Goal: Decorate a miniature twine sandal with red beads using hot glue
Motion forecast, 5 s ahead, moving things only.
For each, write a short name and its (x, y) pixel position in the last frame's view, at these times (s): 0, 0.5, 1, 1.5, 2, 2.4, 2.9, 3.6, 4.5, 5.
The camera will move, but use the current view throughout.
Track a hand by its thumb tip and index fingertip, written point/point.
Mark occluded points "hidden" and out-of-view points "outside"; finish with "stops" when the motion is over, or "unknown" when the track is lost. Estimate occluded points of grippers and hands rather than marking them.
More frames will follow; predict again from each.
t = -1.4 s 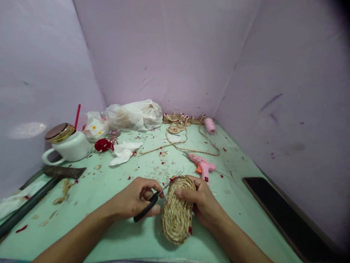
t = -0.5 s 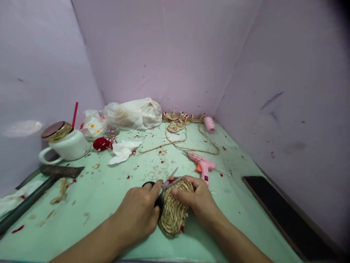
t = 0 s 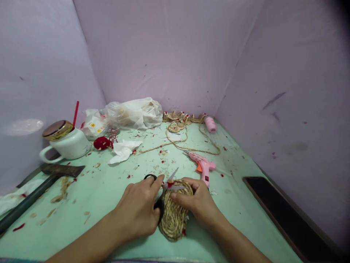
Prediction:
black-handled scissors: (164, 188) (164, 189) (153, 177) (160, 190) (161, 200) (160, 200) (155, 177) (159, 175) (145, 164) (157, 174)
miniature twine sandal: (176, 210) (176, 211) (181, 208) (184, 214) (195, 225) (196, 225) (176, 213) (174, 211) (170, 193) (172, 202)
left hand: (154, 207)/(164, 177) (155, 209)/(167, 198) (148, 191)/(158, 176) (145, 203)/(164, 180) (141, 209)/(168, 193) (141, 209)/(164, 207) (165, 194)/(161, 177) (162, 193)/(164, 179) (158, 177)/(150, 164) (165, 192)/(160, 174)
right hand: (171, 196)/(174, 194) (173, 194)/(175, 192) (177, 192)/(178, 188) (177, 202)/(175, 194) (182, 211)/(175, 204) (184, 211)/(177, 203) (171, 203)/(169, 187) (170, 205)/(167, 186) (167, 188)/(170, 170) (171, 192)/(168, 181)

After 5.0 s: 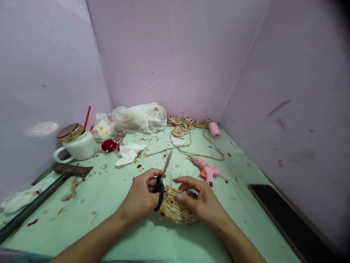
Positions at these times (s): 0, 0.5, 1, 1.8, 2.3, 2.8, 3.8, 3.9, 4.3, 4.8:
black-handled scissors: (162, 177) (167, 182) (162, 172) (155, 193) (157, 197) (157, 197) (127, 164) stops
miniature twine sandal: (177, 206) (177, 210) (179, 212) (184, 212) (182, 219) (184, 220) (175, 190) stops
left hand: (170, 195)/(165, 178) (172, 198)/(169, 183) (165, 186)/(162, 176) (135, 202)/(154, 186) (137, 208)/(158, 188) (136, 210)/(158, 195) (117, 175)/(127, 168) (119, 173)/(126, 166) (160, 197)/(166, 197) (164, 200)/(167, 198)
right hand: (175, 195)/(172, 185) (174, 201)/(168, 196) (175, 201)/(170, 197) (181, 206)/(175, 195) (179, 213)/(173, 202) (179, 214)/(174, 204) (195, 199)/(187, 206) (201, 202)/(195, 207) (181, 208)/(180, 199) (187, 202)/(183, 201)

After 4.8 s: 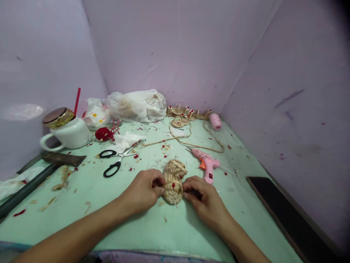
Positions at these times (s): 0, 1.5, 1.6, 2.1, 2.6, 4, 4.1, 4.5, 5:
miniature twine sandal: (174, 182) (188, 179) (187, 182) (185, 181) (172, 172) (183, 177) (182, 177) stops
left hand: (162, 191)/(165, 188) (177, 182)/(174, 185) (179, 189)/(176, 187) (180, 185)/(175, 191) (170, 175)/(166, 179) (168, 187)/(172, 180) (171, 188)/(175, 180) (169, 188)/(174, 191) (163, 172)/(167, 170)
right hand: (186, 193)/(181, 192) (184, 188)/(183, 179) (185, 188)/(184, 180) (183, 190)/(183, 183) (185, 188)/(185, 182) (188, 190)/(188, 178) (190, 189)/(190, 179) (192, 188)/(192, 189) (209, 171)/(205, 169)

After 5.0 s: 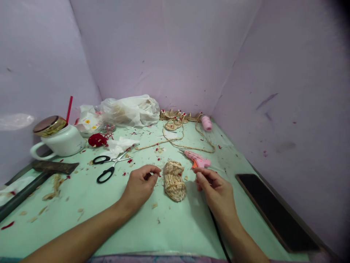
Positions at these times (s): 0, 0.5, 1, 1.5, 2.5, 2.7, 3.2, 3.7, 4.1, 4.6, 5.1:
miniature twine sandal: (174, 181) (173, 181) (175, 183) (175, 183) (174, 170) (175, 172) (165, 180) (164, 181) (164, 182) (164, 182) (166, 179)
left hand: (155, 175)/(160, 173) (163, 181)/(163, 184) (167, 190)/(164, 194) (168, 193)/(167, 197) (163, 179)/(160, 175) (163, 179)/(162, 175) (169, 191)/(171, 191) (166, 193)/(171, 187) (166, 191)/(170, 194) (165, 193)/(167, 198) (164, 193)/(169, 194)
right hand: (198, 171)/(195, 169) (183, 190)/(182, 184) (183, 198)/(192, 191) (177, 197)/(188, 192) (178, 194)/(179, 175) (180, 192)/(180, 175) (180, 196)/(183, 177) (179, 197)/(176, 196) (179, 198)/(182, 206) (179, 198)/(183, 209) (178, 194)/(175, 189)

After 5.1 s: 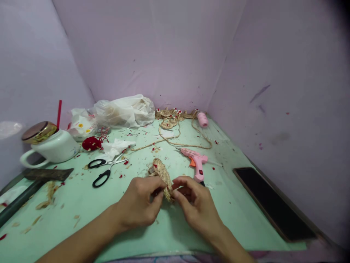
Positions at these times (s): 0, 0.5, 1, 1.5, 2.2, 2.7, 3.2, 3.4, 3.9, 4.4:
miniature twine sandal: (162, 180) (163, 178) (164, 176) (165, 181) (169, 186) (166, 178) stops
left hand: (161, 194)/(166, 194) (161, 188)/(167, 188) (165, 192)/(172, 193) (165, 186)/(170, 190) (168, 186)/(175, 186) (161, 191)/(163, 179) (156, 192)/(163, 193) (157, 193)/(163, 194) (156, 193)/(160, 194) (159, 195)/(162, 191)
right hand: (175, 194)/(172, 188) (174, 189)/(165, 192) (175, 192)/(169, 191) (174, 188)/(171, 191) (172, 198)/(169, 176) (168, 189)/(171, 182) (177, 191)/(176, 182) (177, 187)/(176, 182) (178, 194)/(178, 183) (176, 197)/(175, 184)

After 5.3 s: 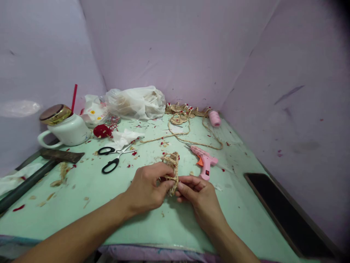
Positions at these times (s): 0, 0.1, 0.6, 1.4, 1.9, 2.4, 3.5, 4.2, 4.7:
miniature twine sandal: (172, 172) (172, 172) (173, 172) (182, 170) (180, 165) (180, 166) (174, 162) (175, 163) (166, 161)
left hand: (171, 181)/(174, 181) (170, 182)/(174, 183) (169, 185)/(172, 192) (167, 170)/(167, 165) (173, 181)/(172, 170) (175, 181)/(174, 176) (177, 169)/(180, 169) (181, 176)/(183, 173) (168, 168)/(167, 165)
right hand: (175, 183)/(176, 181) (174, 184)/(175, 181) (172, 188)/(175, 189) (193, 176)/(190, 175) (190, 175)/(185, 175) (192, 173)/(186, 175) (177, 181)/(192, 158) (181, 183)/(198, 161) (199, 178)/(201, 166)

